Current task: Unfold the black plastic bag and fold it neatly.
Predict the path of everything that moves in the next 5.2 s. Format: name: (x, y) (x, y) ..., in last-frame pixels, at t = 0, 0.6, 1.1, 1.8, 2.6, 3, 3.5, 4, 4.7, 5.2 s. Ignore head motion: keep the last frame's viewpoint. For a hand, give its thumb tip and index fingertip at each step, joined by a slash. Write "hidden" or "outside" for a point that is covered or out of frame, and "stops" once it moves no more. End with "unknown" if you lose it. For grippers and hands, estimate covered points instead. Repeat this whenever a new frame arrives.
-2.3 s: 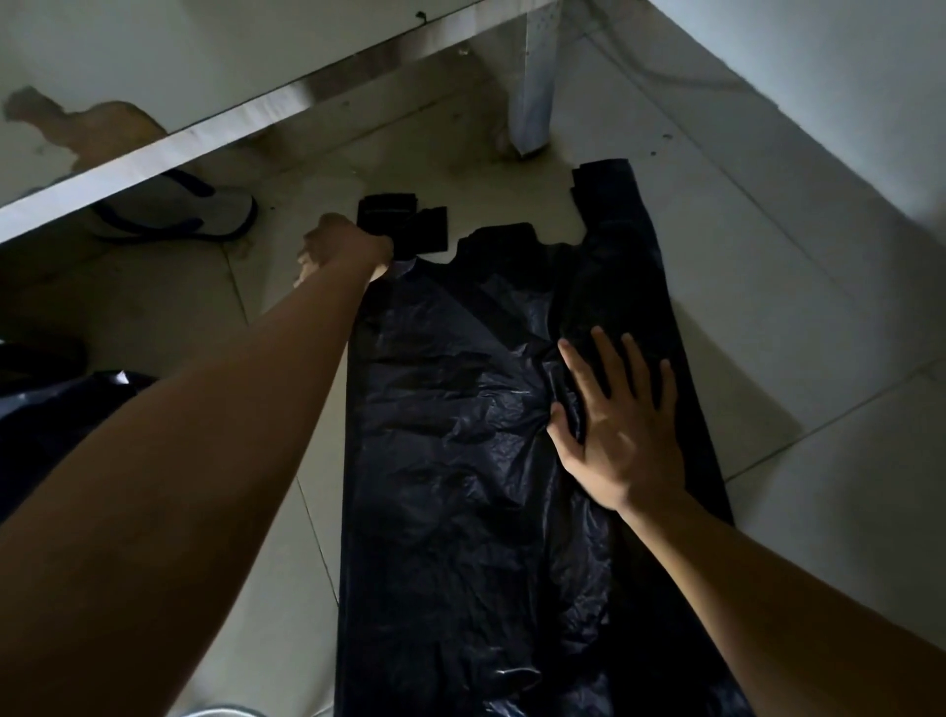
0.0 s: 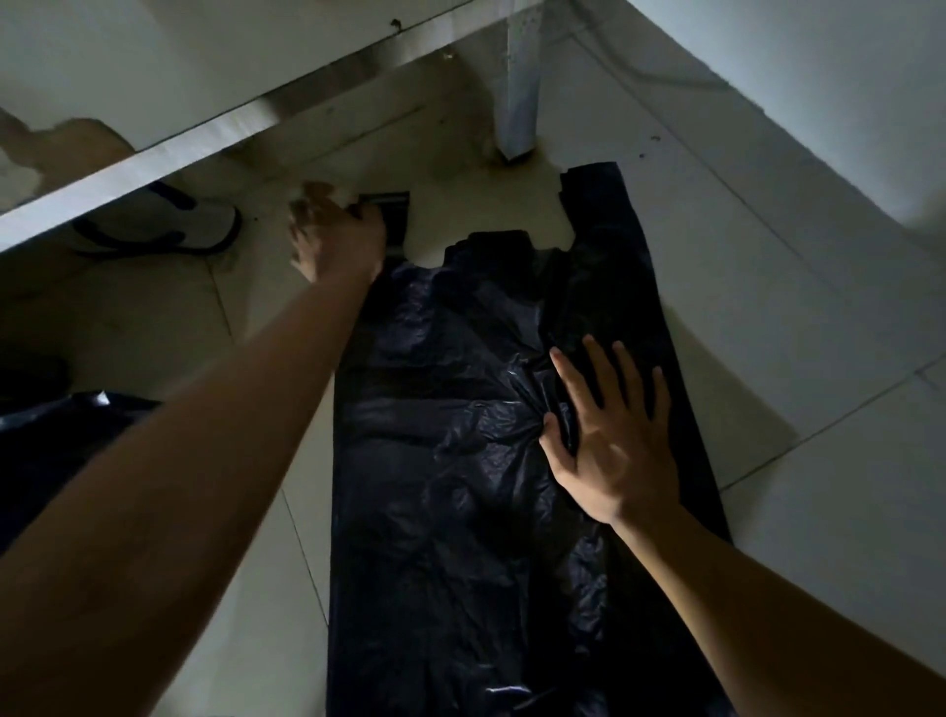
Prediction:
black plastic bag: (503, 495) (513, 511) (504, 557) stops
black plastic bag: (44, 451) (44, 451) (44, 451) (99, 499) outside hidden hidden hidden hidden hidden
left hand: (365, 207)/(323, 196) (441, 368)/(391, 315) (454, 496)/(421, 421) (89, 531)/(37, 507) outside unknown
right hand: (551, 417)/(566, 351) (547, 420)/(564, 351) (543, 556)/(527, 477) (376, 569)/(365, 481) (100, 422)/(137, 101) unknown

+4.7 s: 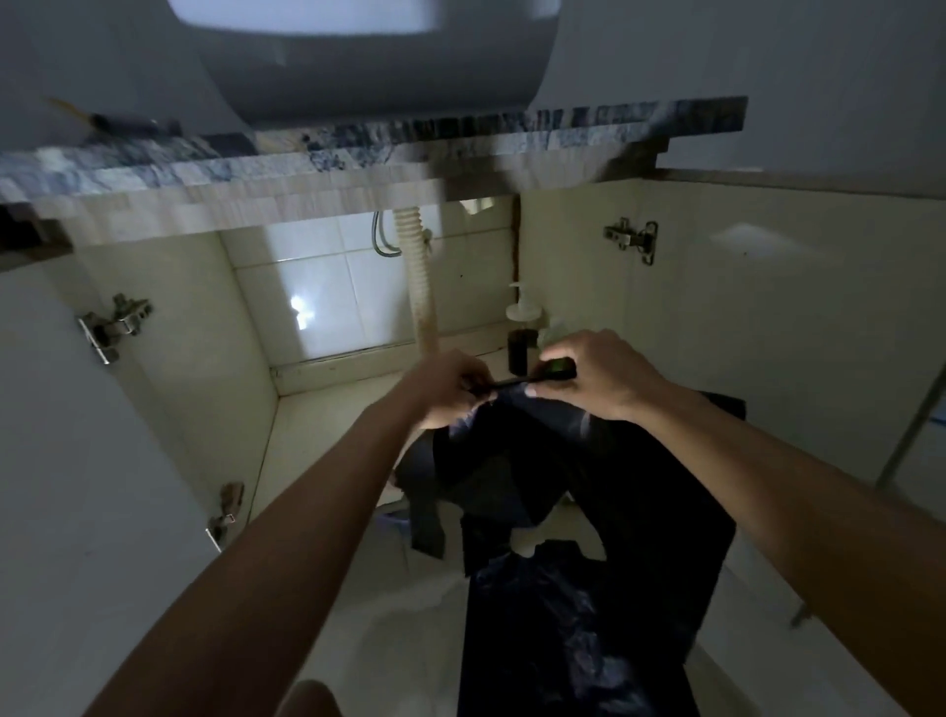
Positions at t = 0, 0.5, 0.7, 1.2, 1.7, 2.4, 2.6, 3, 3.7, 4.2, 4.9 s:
black plastic bag: (569, 466) (546, 450) (551, 450) (565, 484) (584, 481) (613, 499) (598, 549) (586, 633) outside outside outside
left hand: (491, 396)/(488, 395) (521, 382)/(516, 381) (500, 375)/(499, 379) (491, 370)/(483, 372) (484, 342)/(468, 340) (507, 529)/(502, 514) (515, 608)/(507, 584) (513, 703)/(499, 684) (530, 706)/(518, 713) (519, 578)/(489, 581) (507, 551)/(507, 551)
right hand: (527, 392)/(537, 362) (545, 349)/(560, 350) (583, 386)/(601, 378) (653, 453)/(665, 450) (669, 348)/(675, 345) (733, 535)/(737, 534) (725, 642)/(723, 618) outside (677, 714)/outside (654, 600)/(682, 612) (653, 571)/(663, 576)

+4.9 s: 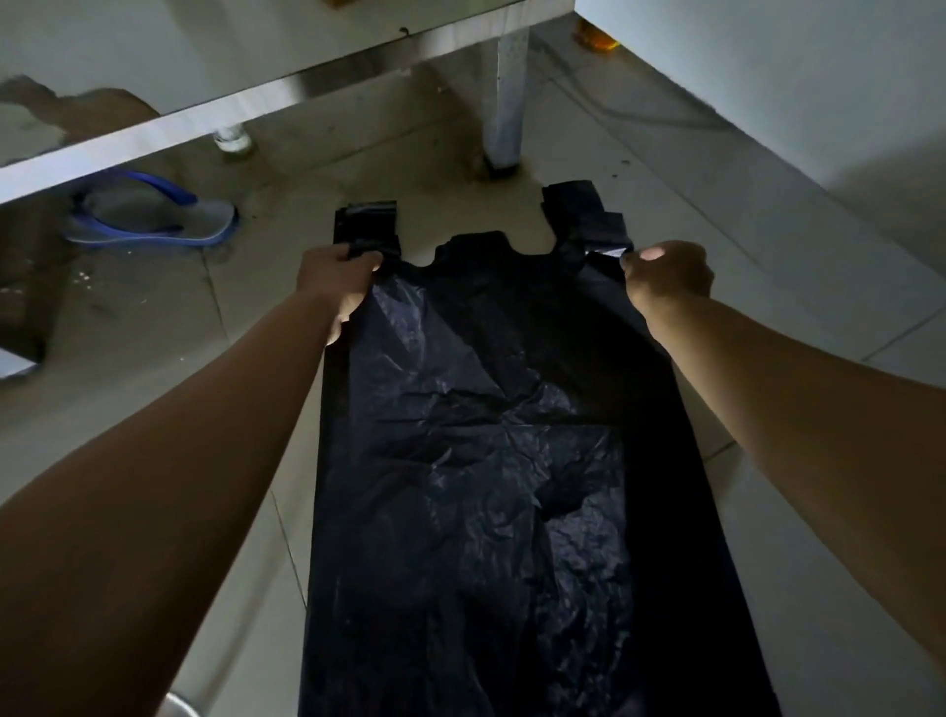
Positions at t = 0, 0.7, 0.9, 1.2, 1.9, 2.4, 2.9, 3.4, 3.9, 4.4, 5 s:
black plastic bag: (510, 480) (510, 480) (510, 480) (510, 480) (510, 480) (510, 480) (510, 480) (510, 480) (504, 463) (503, 454) (504, 442)
black plastic bag: (510, 473) (505, 443) (503, 443) (505, 441) (508, 449) (501, 448) (508, 448) (512, 448) (505, 466) (504, 457) (504, 444)
left hand: (381, 256)/(383, 257) (355, 242)/(345, 221) (361, 252)/(363, 218) (368, 254)/(340, 210) (431, 332)/(394, 285) (434, 339)/(391, 289) (435, 339)/(392, 290) (431, 336)/(390, 288) outside/(480, 639) (482, 658)/(467, 589) (467, 665)/(469, 573)
right hand: (625, 254)/(638, 262) (579, 200)/(594, 234) (581, 200)/(606, 219) (599, 222)/(615, 197) (584, 288)/(611, 263) (582, 183)/(615, 199) (548, 274)/(565, 236) (552, 327)/(553, 279) (604, 686)/(576, 622) (610, 709)/(569, 596) (613, 625)/(603, 585)

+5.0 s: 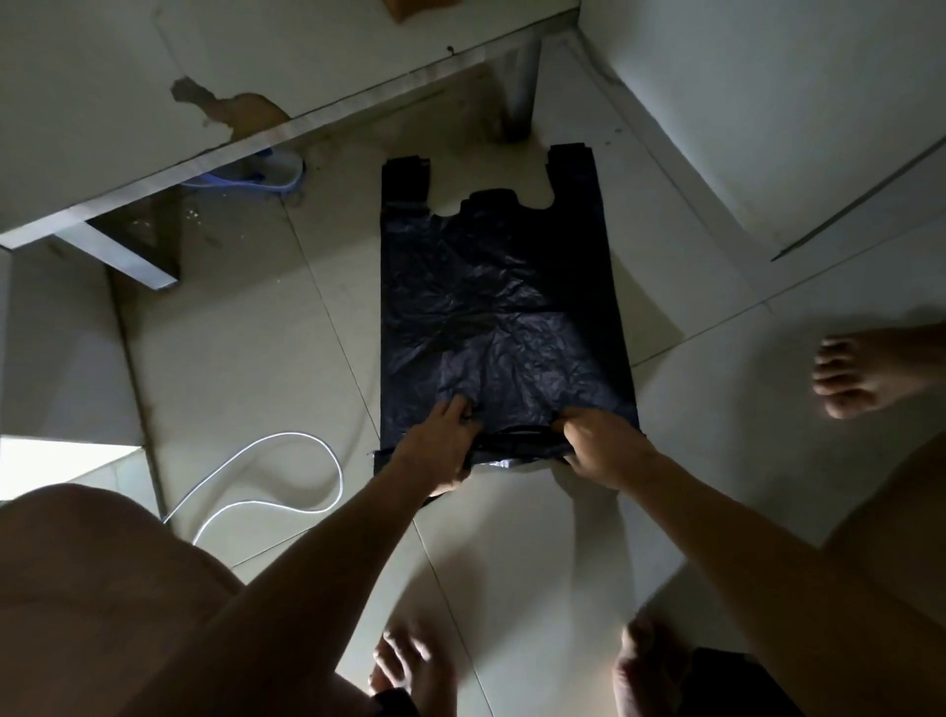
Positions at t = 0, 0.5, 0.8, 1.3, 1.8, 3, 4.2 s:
black plastic bag: (506, 347) (522, 473) (525, 489) (511, 475) (512, 475) (501, 421) (502, 369)
black plastic bag: (506, 347) (522, 473) (526, 491) (512, 477) (511, 477) (499, 421) (502, 369)
left hand: (477, 470)/(479, 425) (486, 552)/(479, 520) (457, 503)/(462, 487) (449, 457)/(439, 456) (445, 467)/(447, 448) (402, 356)/(399, 344) (493, 396)/(474, 349)
right hand: (563, 451)/(560, 433) (591, 533)/(594, 491) (606, 509)/(608, 470) (558, 524)/(565, 432) (524, 475)/(551, 433) (601, 364)/(614, 354) (574, 426)/(629, 423)

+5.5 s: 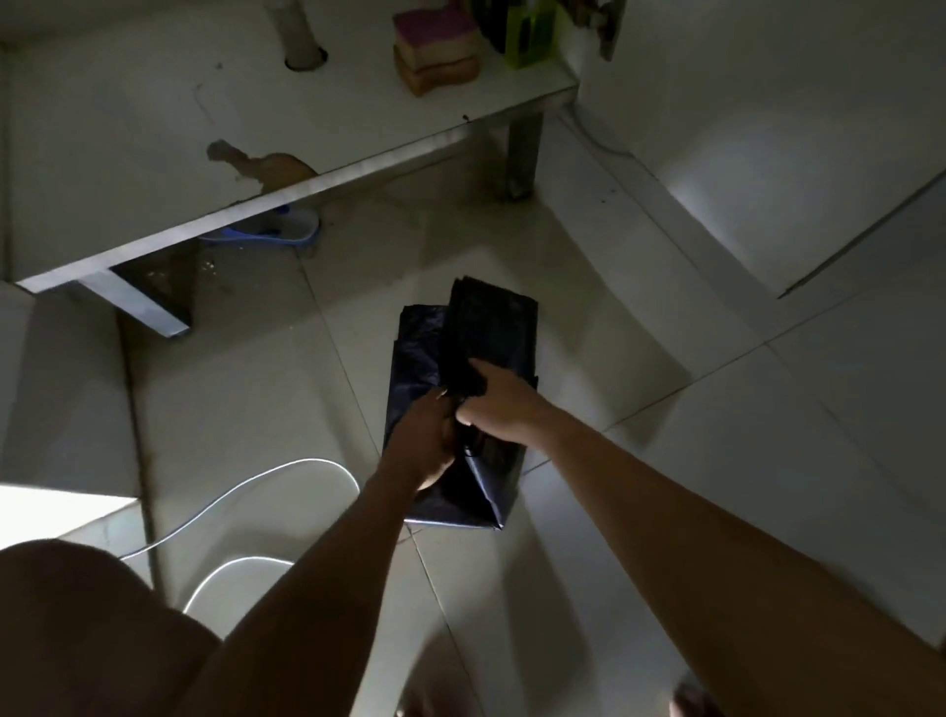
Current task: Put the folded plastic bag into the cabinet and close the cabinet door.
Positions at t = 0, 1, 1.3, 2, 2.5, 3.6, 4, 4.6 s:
black plastic bag: (466, 399) (451, 417) (435, 326) outside (148, 45) (137, 45) stops
black plastic bag: (466, 399) (451, 417) (435, 326) outside (148, 45) (137, 45) stops
light wood cabinet door: (776, 111) (776, 111) (776, 111) (776, 111) (776, 111) (776, 111) outside outside
left hand: (462, 421)/(463, 394) (435, 449)/(409, 443) (416, 337)/(424, 372) outside (147, 130)/(141, 134) unknown
right hand: (462, 415)/(452, 383) (479, 430)/(472, 419) (460, 299)/(449, 293) outside (246, 104)/(246, 96) unknown

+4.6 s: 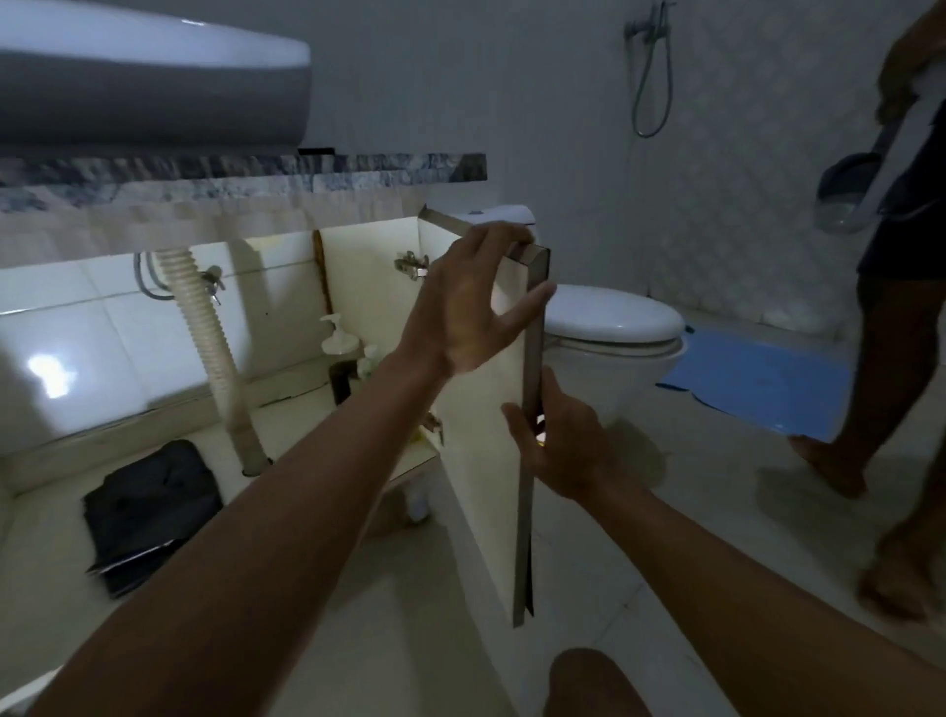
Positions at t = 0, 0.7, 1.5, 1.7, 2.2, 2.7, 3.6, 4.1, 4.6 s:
light wood cabinet door: (480, 407) (334, 354) (330, 319) (330, 319) (330, 319) (330, 319) (330, 319) (297, 318) (305, 321)
left hand: (549, 282)/(526, 241) (197, 338)/(179, 252) (142, 350)/(99, 287) outside unknown
right hand: (502, 406)/(514, 373) (263, 449)/(252, 370) (223, 509)/(189, 461) (47, 621)/outside unknown

